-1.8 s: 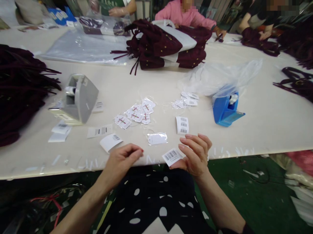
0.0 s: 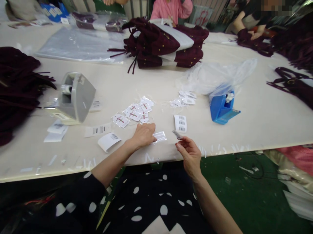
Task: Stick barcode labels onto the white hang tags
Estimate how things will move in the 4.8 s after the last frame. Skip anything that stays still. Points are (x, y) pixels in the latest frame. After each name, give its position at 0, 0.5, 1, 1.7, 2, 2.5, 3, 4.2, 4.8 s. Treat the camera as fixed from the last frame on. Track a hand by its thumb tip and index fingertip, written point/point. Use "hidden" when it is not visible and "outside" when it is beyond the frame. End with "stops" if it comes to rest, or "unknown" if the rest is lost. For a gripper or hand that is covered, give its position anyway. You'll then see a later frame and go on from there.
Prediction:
white hang tag: (158, 137) (158, 138) (157, 140) (158, 143) (161, 140) (171, 136) (181, 130) (163, 143) (163, 142)
barcode label: (177, 135) (179, 137) (182, 126) (177, 123) (178, 123) (191, 113) (188, 116) (181, 126) (174, 133)
left hand: (156, 138)/(154, 133) (156, 140)/(152, 133) (154, 141)/(151, 138) (152, 141)/(150, 141) (155, 140)/(153, 142) (166, 141)/(164, 144) (173, 138)/(170, 142) (148, 138)/(148, 135) (154, 148)/(160, 145)
right hand: (178, 145)/(181, 138) (180, 144)/(183, 139) (169, 143)/(181, 129) (166, 142)/(176, 128) (166, 140)/(178, 127) (180, 130)/(191, 119) (178, 132)/(188, 121) (172, 140)/(181, 128) (179, 137)/(179, 136)

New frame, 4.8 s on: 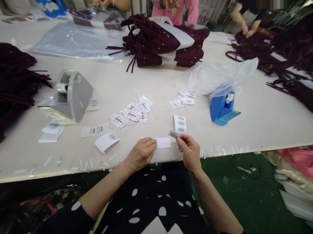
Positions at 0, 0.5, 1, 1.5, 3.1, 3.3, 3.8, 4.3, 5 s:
white hang tag: (162, 143) (161, 143) (161, 143) (161, 141) (157, 141) (161, 141) (160, 141) (150, 145) (153, 144)
barcode label: (173, 134) (163, 143) (162, 143) (162, 142) hidden hidden (163, 143) (152, 146) (156, 145)
left hand: (153, 149)/(159, 146) (153, 148)/(158, 147) (154, 149)/(159, 146) (154, 150)/(159, 146) (155, 149)/(158, 147) (153, 150)/(159, 148) (148, 146)/(150, 135) (150, 149)/(151, 138) (154, 149)/(152, 146)
right hand: (179, 138)/(179, 137) (166, 143)/(168, 146) stops

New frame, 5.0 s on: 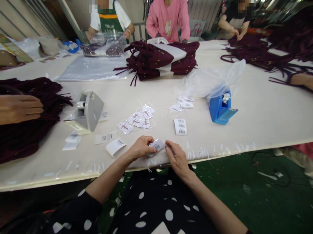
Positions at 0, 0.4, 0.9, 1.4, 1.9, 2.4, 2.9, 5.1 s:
white hang tag: (156, 147) (156, 147) (164, 144) (186, 105) (186, 105) (186, 105) hidden hidden
barcode label: (158, 146) (158, 147) (165, 143) hidden hidden hidden hidden hidden
left hand: (156, 150)/(155, 148) (159, 151)/(157, 148) (162, 148)/(159, 147) (139, 129)/(140, 129) (143, 114)/(149, 113) (145, 115)/(150, 113) (143, 101)/(143, 105) (160, 143)/(159, 143)
right hand: (168, 149)/(166, 142) (165, 149)/(163, 146) (170, 140)/(170, 142) unknown

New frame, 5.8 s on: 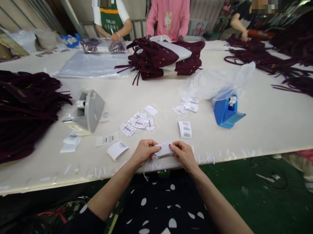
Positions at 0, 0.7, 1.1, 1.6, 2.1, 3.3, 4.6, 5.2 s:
curled label backing sheet: (117, 150) (117, 150) (117, 150) (117, 150) (129, 149) (159, 168) (117, 150) (117, 150)
barcode label: (122, 146) (122, 146) (122, 146) (122, 146) (133, 144) (159, 159) (168, 178) (164, 157)
left hand: (162, 148)/(159, 149) (157, 150)/(155, 151) (159, 151)/(159, 151) (151, 155)/(157, 151) (132, 154)/(125, 144) (162, 161)/(164, 162) (169, 168)/(168, 170) (158, 154)/(156, 156)
right hand: (172, 144)/(173, 148) (173, 145)/(174, 150) (173, 146)/(174, 149) (166, 147)/(164, 144) (155, 155)/(154, 147) (163, 157)/(159, 158) (170, 189)/(170, 155) (172, 161)/(170, 157)

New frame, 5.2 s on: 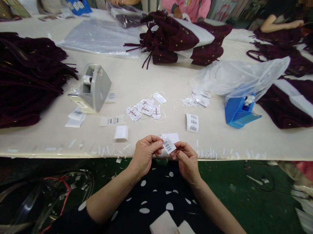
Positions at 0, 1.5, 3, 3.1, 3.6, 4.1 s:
white hang tag: (171, 137) (169, 138) (169, 139) (167, 139) (162, 140) (166, 141)
barcode label: (169, 146) (170, 139) (171, 139) (170, 139) (163, 140) (167, 141)
left hand: (164, 142)/(162, 143) (163, 146)/(166, 143) (158, 144)/(156, 130) (157, 146)/(156, 131) (158, 147)/(158, 135) (162, 146)/(163, 136)
right hand: (178, 150)/(176, 147) (171, 137)/(173, 139) (172, 146)/(175, 135) (170, 147)/(174, 134) (168, 146)/(168, 133) (170, 147)/(170, 134)

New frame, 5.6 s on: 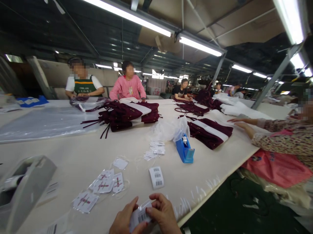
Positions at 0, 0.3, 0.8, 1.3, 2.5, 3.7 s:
white hang tag: (141, 215) (137, 223) (137, 219) (153, 154) hidden hidden
barcode label: (143, 215) (140, 222) (141, 217) hidden hidden hidden
left hand: (141, 218)/(139, 200) (138, 216)/(136, 225) (136, 213)/(137, 218) (121, 217)/(123, 207) outside outside
right hand: (148, 209)/(151, 200) (144, 213)/(147, 206) (142, 213)/(145, 199) unknown

